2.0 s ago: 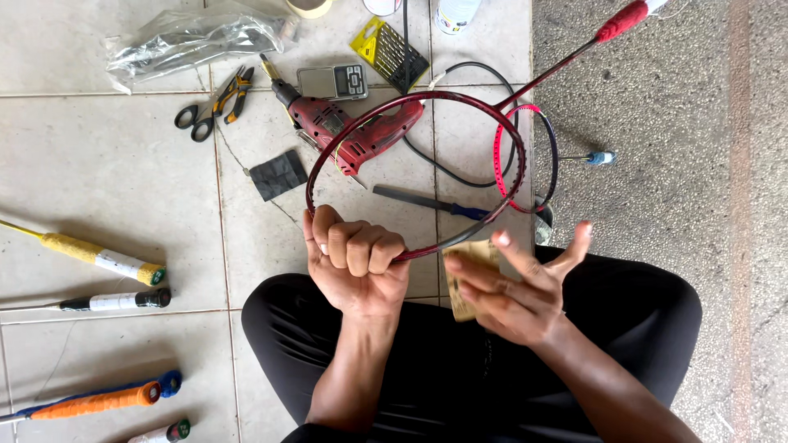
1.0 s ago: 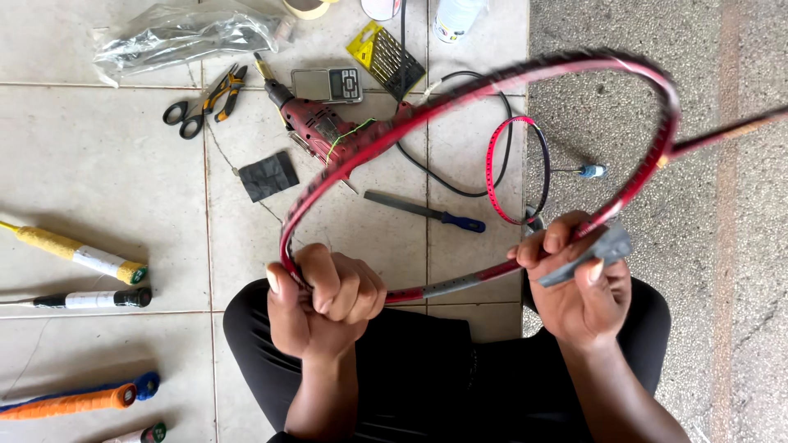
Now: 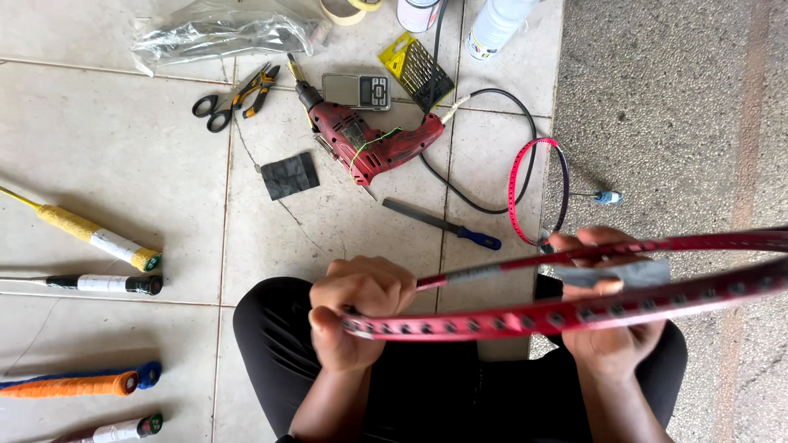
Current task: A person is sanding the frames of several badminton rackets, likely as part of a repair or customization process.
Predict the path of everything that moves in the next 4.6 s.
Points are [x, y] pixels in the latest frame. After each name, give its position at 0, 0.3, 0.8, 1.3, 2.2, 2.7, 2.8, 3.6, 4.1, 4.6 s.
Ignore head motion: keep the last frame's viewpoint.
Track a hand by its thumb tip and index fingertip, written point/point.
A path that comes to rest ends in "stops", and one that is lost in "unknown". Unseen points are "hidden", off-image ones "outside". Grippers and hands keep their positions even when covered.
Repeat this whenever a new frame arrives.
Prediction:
dark red badminton racket: [640, 304] [726, 278] [751, 337] [559, 189] [597, 173] [646, 288] [650, 287] [571, 170] [509, 278] [579, 268]
gray sandpaper piece: [616, 274] [604, 259] [613, 278] [491, 237] [454, 244] [441, 239] [439, 239] [420, 233] stops
left hand: [323, 320]/[372, 327] [386, 391]/[397, 344] [378, 408]/[383, 346] [287, 253]/[313, 261] [364, 234]/[367, 272] [420, 312]/[405, 315] [427, 313]/[409, 316] [323, 211]/[340, 250] [239, 224]/[281, 233] [332, 217]/[362, 171]
right hand: [608, 283]/[620, 251] [605, 268]/[606, 235] [615, 287]/[614, 256] [478, 249]/[488, 247] [393, 268]/[399, 228] [423, 281]/[397, 204] [412, 290]/[397, 193] [547, 249]/[539, 275] [508, 267]/[512, 252] [520, 282]/[520, 278]

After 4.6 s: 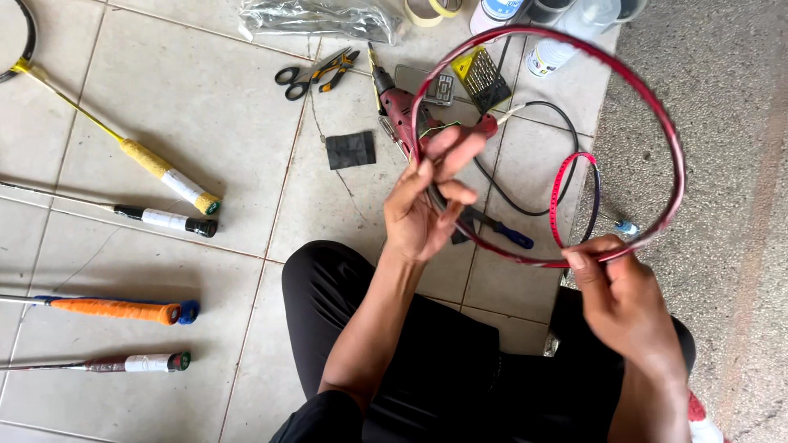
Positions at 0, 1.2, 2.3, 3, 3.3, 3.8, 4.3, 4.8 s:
dark red badminton racket: [640, 242] [481, 338] [630, 211] [695, 135] [700, 140] [671, 142] [643, 142] [643, 142]
pink and navy badminton racket: [597, 207] [597, 207] [597, 207] [597, 207] [597, 207] [597, 207] [596, 218] [680, 225]
left hand: [426, 170]/[458, 136] [330, 162]/[374, 94] [408, 142]/[449, 158] [537, 119]/[556, 121] [623, 89]/[619, 137] [589, 101]/[599, 118] [478, 158]/[495, 186] [483, 174]/[523, 151]
right hand: [574, 260]/[571, 260] [466, 311]/[476, 289] [589, 227]/[591, 222] [659, 149]/[670, 125] [726, 140]/[722, 158] [635, 221]/[637, 190] [588, 206]/[602, 232] [620, 215]/[636, 231]

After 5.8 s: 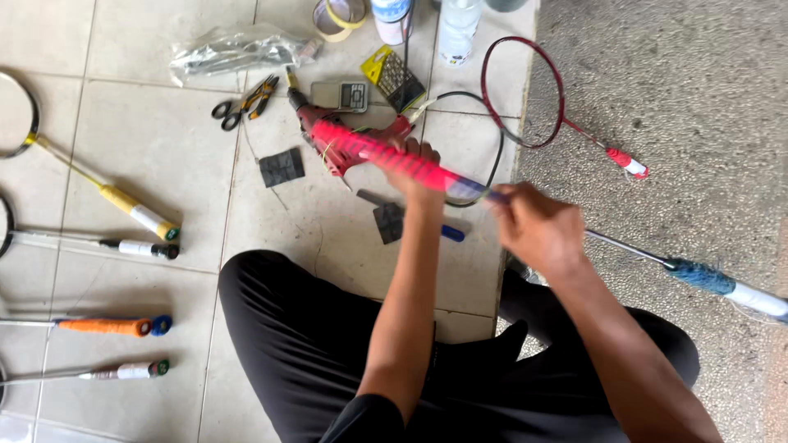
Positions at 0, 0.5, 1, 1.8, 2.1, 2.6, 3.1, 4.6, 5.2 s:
pink and navy badminton racket: [499, 197] [601, 162] [660, 151] [567, 136] [579, 126] [567, 145] [557, 141] [581, 191] [581, 191]
left hand: [367, 148]/[403, 153] [408, 142]/[438, 151] [415, 160]/[415, 122] [443, 184]/[541, 162] [460, 193]/[550, 177] [446, 190]/[538, 167] [361, 203]/[414, 161] [513, 139]/[561, 104] [478, 146]/[549, 123]
right hand: [495, 192]/[505, 199] [580, 153]/[580, 197] [639, 140]/[623, 179] [495, 175]/[529, 150] [534, 138]/[561, 127] [491, 175]/[531, 159] [545, 160]/[542, 170] [564, 172]/[582, 128] [526, 174]/[543, 135]

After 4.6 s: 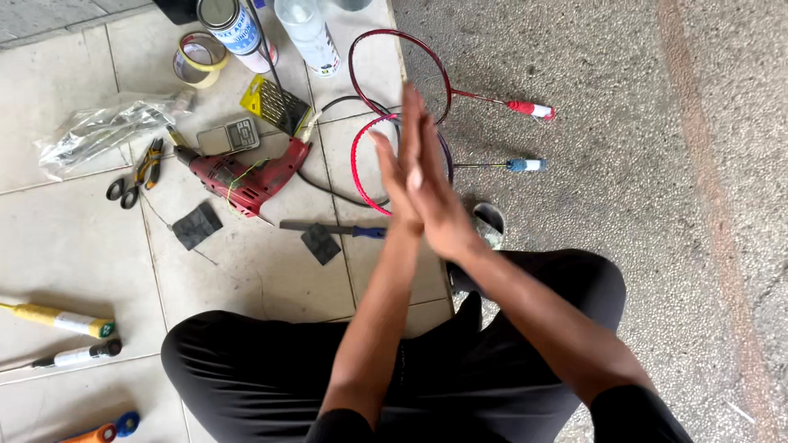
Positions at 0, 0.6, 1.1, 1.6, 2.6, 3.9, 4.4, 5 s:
left hand: [375, 137]/[413, 88] [355, 151]/[415, 106] [381, 147]/[387, 139] [397, 91]/[374, 60] [451, 178]/[448, 140] unknown
right hand: [425, 155]/[433, 106] [410, 162]/[410, 120] [422, 124]/[434, 70] [560, 99]/[448, 77] [543, 98]/[444, 63] unknown

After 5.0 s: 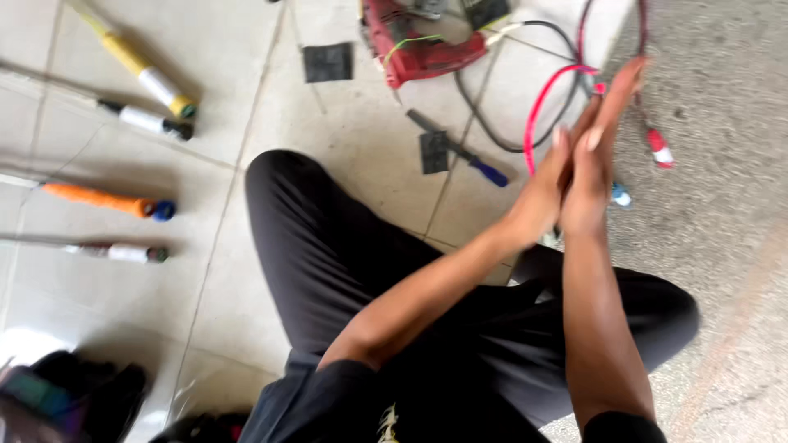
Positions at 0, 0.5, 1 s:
left hand: [584, 142]/[630, 106] [493, 111]/[556, 81] [600, 231]/[638, 179]
right hand: [630, 111]/[656, 77] [482, 242]/[476, 164] [668, 155]/[614, 98]

